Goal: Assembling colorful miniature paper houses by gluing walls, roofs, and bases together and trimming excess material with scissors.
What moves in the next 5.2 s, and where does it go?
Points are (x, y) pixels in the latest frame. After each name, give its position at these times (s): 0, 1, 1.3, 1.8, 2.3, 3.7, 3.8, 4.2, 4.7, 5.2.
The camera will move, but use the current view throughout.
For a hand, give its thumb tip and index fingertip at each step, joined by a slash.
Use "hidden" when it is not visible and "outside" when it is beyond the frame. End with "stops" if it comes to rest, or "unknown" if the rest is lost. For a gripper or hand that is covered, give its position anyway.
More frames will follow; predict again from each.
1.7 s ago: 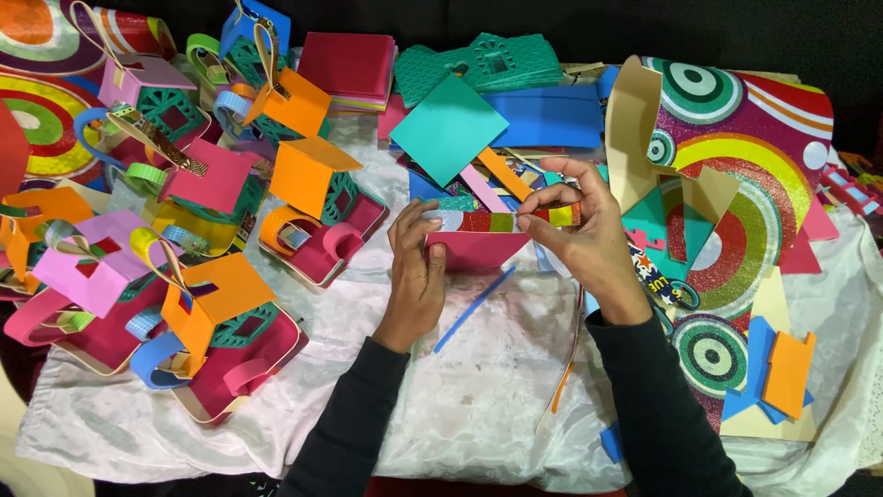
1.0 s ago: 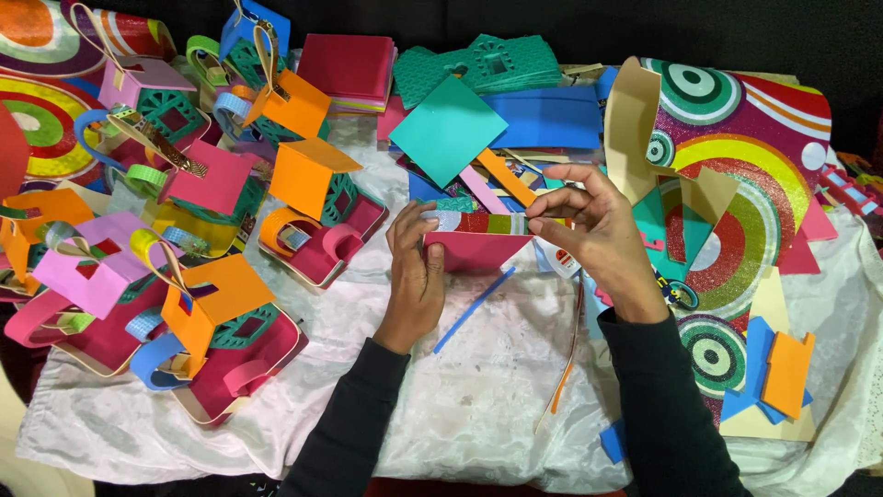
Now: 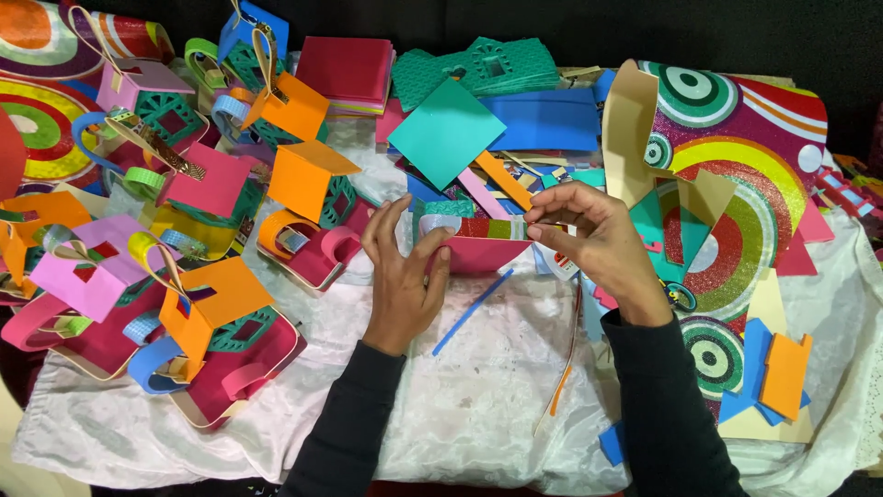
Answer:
teal house walls on red base with glitter trim: (470, 244) (469, 246) (468, 247) (468, 246) (467, 241) (466, 203) (457, 212) (451, 218) (420, 213) (425, 219)
white glue bottle: (559, 260) (559, 260) (559, 260) hidden hidden hidden hidden (556, 262) (584, 229) (598, 260)
left hand: (444, 248)/(451, 227) (439, 248)/(453, 230) (435, 247)/(449, 230) (434, 248)/(446, 230) (440, 245)/(421, 212) (435, 228)/(442, 217) (449, 233)/(448, 215) (440, 249)/(437, 226) (427, 253)/(431, 229) (432, 261)/(435, 235)
right hand: (526, 236)/(530, 202) (526, 251)/(525, 212) (532, 258)/(526, 220) (524, 259)/(517, 220) (500, 262)/(497, 226) (517, 231)/(503, 244) (507, 237)/(495, 251) (563, 245)/(575, 232) (565, 245)/(556, 244) (577, 282)/(575, 252)

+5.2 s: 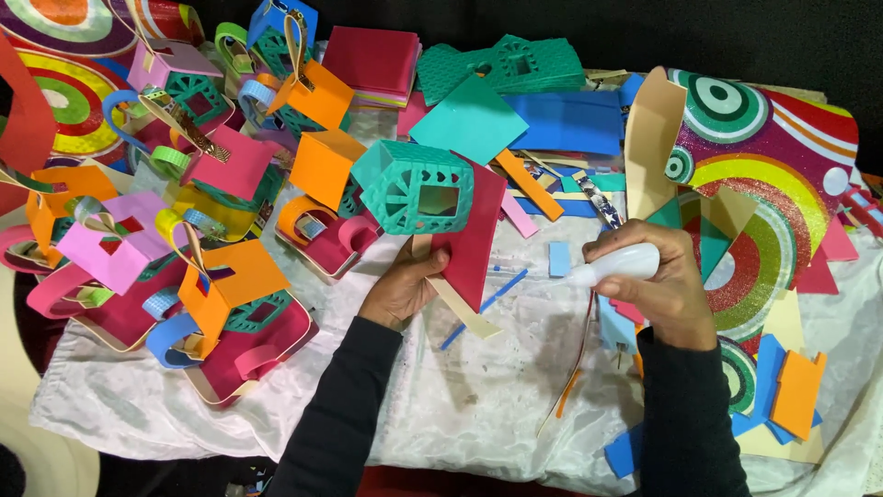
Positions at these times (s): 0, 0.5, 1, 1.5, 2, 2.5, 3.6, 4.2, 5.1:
white glue bottle: (621, 264) (606, 280) (599, 289) (597, 291) (598, 288) (603, 288) (614, 277) (609, 281) (605, 292)
right hand: (597, 285)/(596, 255) (580, 287)/(573, 272) (571, 301)/(562, 286) (567, 303)/(562, 289) (569, 297)/(562, 283) (574, 295)/(568, 278) (589, 280)/(583, 267) (583, 286)/(579, 270) (578, 301)/(572, 284)

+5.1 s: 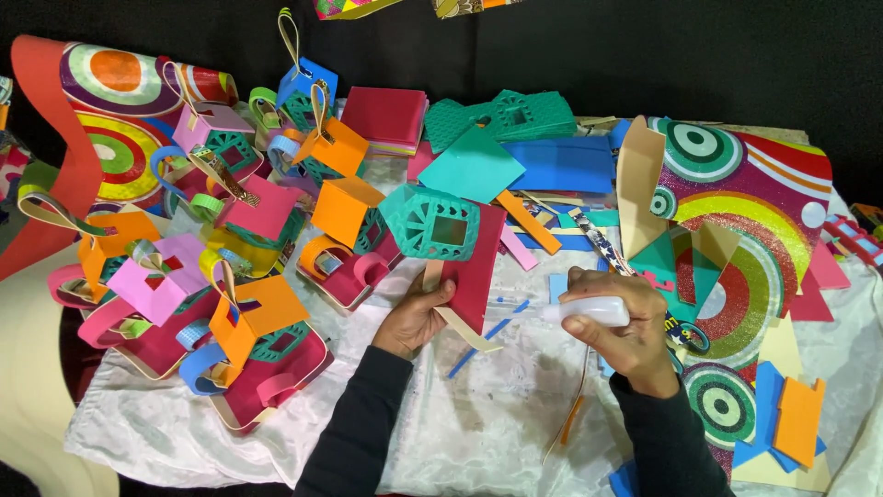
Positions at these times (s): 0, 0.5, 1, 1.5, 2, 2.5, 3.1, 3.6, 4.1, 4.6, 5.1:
teal house walls on red base with glitter trim: (455, 244) (454, 243) (454, 244) (453, 244) (452, 242) (454, 239) (458, 233) (438, 225) (426, 263) (431, 282) (432, 295)
white glue bottle: (592, 312) (582, 326) (582, 329) (585, 332) (619, 278) (551, 286) (551, 298) (564, 253) (544, 263) hidden hidden
left hand: (453, 283)/(459, 262) (453, 283)/(458, 262) (452, 283)/(457, 262) (453, 284)/(457, 262) (452, 283)/(457, 259) (453, 278)/(459, 256) (458, 264)/(462, 244) (446, 256)/(440, 232) (460, 264)/(455, 241) (461, 285)/(457, 255) (445, 291)/(458, 256)
right hand: (568, 320)/(563, 305) (553, 335)/(551, 319) (551, 337)/(550, 321) (550, 340)/(550, 326) (606, 280)/(597, 265) (521, 328)/(535, 289) (503, 314)/(531, 302) (549, 246)/(546, 254) (519, 276)/(528, 259) (513, 272)/(527, 257) (538, 283)/(529, 268)

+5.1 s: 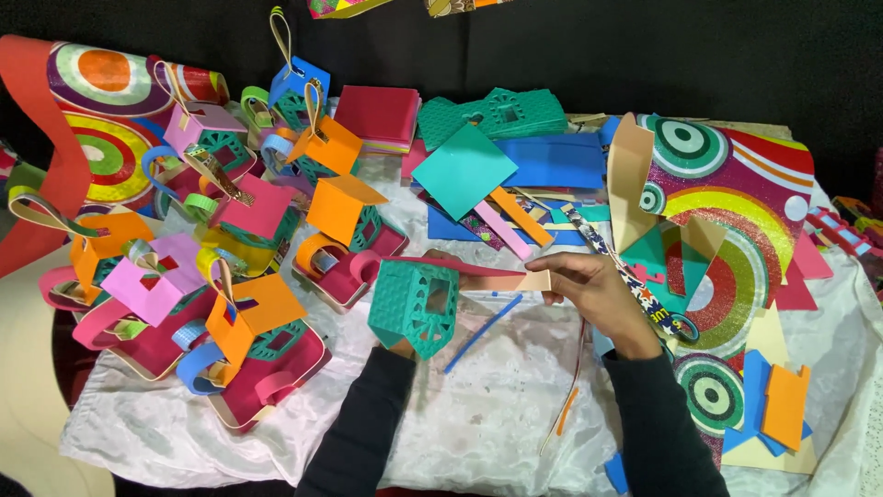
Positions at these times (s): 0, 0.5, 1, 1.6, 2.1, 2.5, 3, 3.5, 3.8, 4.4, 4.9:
teal house walls on red base with glitter trim: (433, 290) (450, 300) (470, 306) (475, 317) (478, 316) (477, 315) (475, 314) (471, 313) stops
left hand: (446, 286)/(457, 252) (450, 278)/(453, 268) (443, 275)/(457, 277) (450, 288)/(455, 287) (452, 292)/(460, 288) (451, 290)/(459, 288) (446, 293)/(454, 288) (440, 296)/(450, 285) (433, 299)/(446, 284) stops
right hand: (538, 276)/(529, 262) (533, 290)/(525, 266) (541, 268)/(540, 251) (533, 268)/(527, 260) (534, 267)/(525, 257) (531, 270)/(521, 262) (532, 275)/(523, 261) (523, 274)/(522, 262) (520, 276)/(518, 267) (517, 281)/(517, 268) (519, 284)/(519, 260)

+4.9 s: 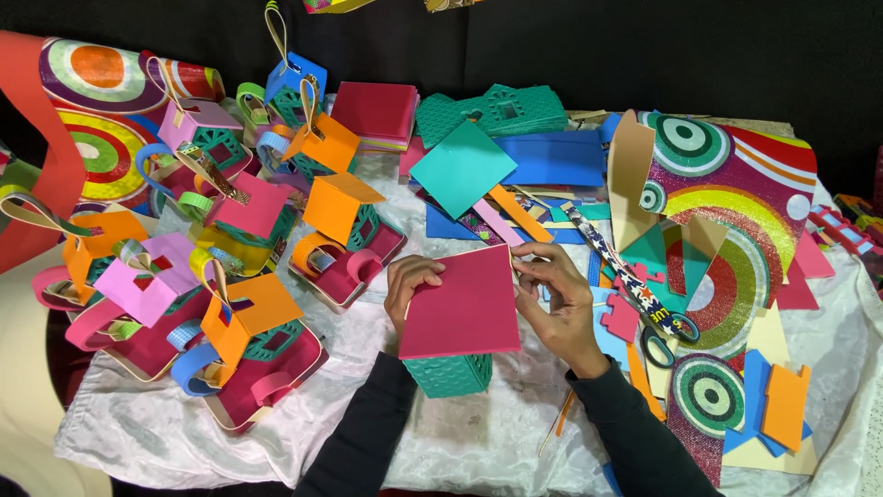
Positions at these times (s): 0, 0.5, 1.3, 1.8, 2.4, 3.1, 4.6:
teal house walls on red base with glitter trim: (459, 312) (446, 252) (466, 264) (466, 285) (445, 267) (440, 330) (435, 321)
left hand: (426, 296)/(441, 284) (445, 276)/(436, 257) (435, 269)/(452, 248) (428, 260)/(450, 270) (392, 241)/(407, 224) (418, 274)/(427, 274) (405, 266)/(423, 257)
right hand: (514, 285)/(514, 261) (535, 263)/(529, 245) (522, 277)/(524, 268) (510, 315)/(504, 262) (472, 328)/(465, 292) (605, 253)/(601, 247) (662, 240)/(651, 224)

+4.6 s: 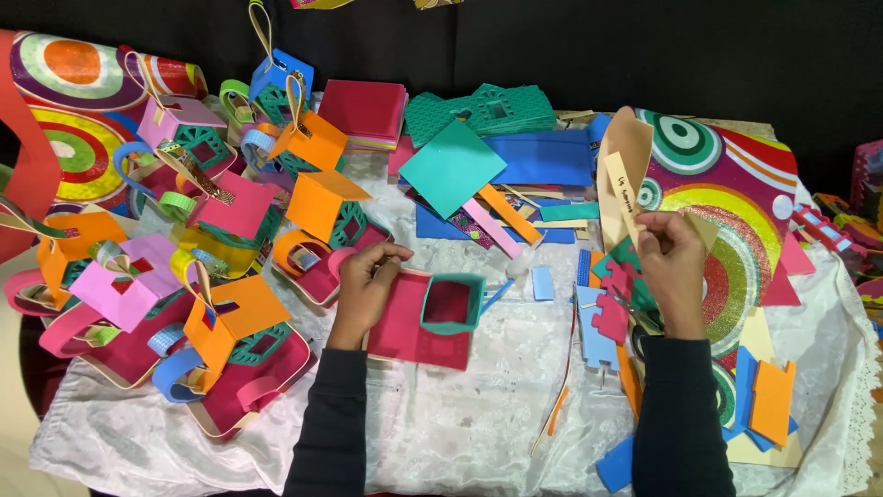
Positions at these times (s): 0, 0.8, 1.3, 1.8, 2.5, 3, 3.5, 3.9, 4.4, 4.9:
teal square sheet: (453, 168) (453, 168) (453, 168) (453, 168) (453, 168) (453, 168) (414, 184) (421, 174) (513, 149) (506, 145)
orange-roofed house without hanging loop: (327, 231) (327, 231) (327, 231) (327, 231) (327, 231) (327, 231) (327, 231) (327, 231) (337, 216) (345, 233)
beige strip with printed text: (624, 196) (527, 154) (514, 157) (532, 158) (563, 156) (561, 158) (570, 179) (570, 179) hidden hidden
long beige strip: hidden hidden hidden (491, 184) (514, 176) (517, 182) (567, 189) (567, 189) hidden hidden
orange foam strip: (509, 214) (509, 214) (490, 226) (484, 222) stops
left hand: (394, 263)/(411, 254) (404, 261)/(426, 258) (405, 263)/(434, 245) (412, 263)/(426, 232) (409, 262)/(429, 242) (409, 262)/(430, 243) (410, 262)/(430, 245) (416, 261)/(429, 244) (363, 225)/(343, 195) (327, 243)/(343, 209)
right hand: (648, 235)/(637, 220) (514, 192)/(502, 185) (497, 222)/(491, 190) (523, 207)/(514, 184) (554, 189)/(552, 179) (574, 186)/(564, 170) (474, 186)/(462, 172) (470, 178)/(448, 168) (562, 187)/(565, 158) (542, 208)/(533, 204)

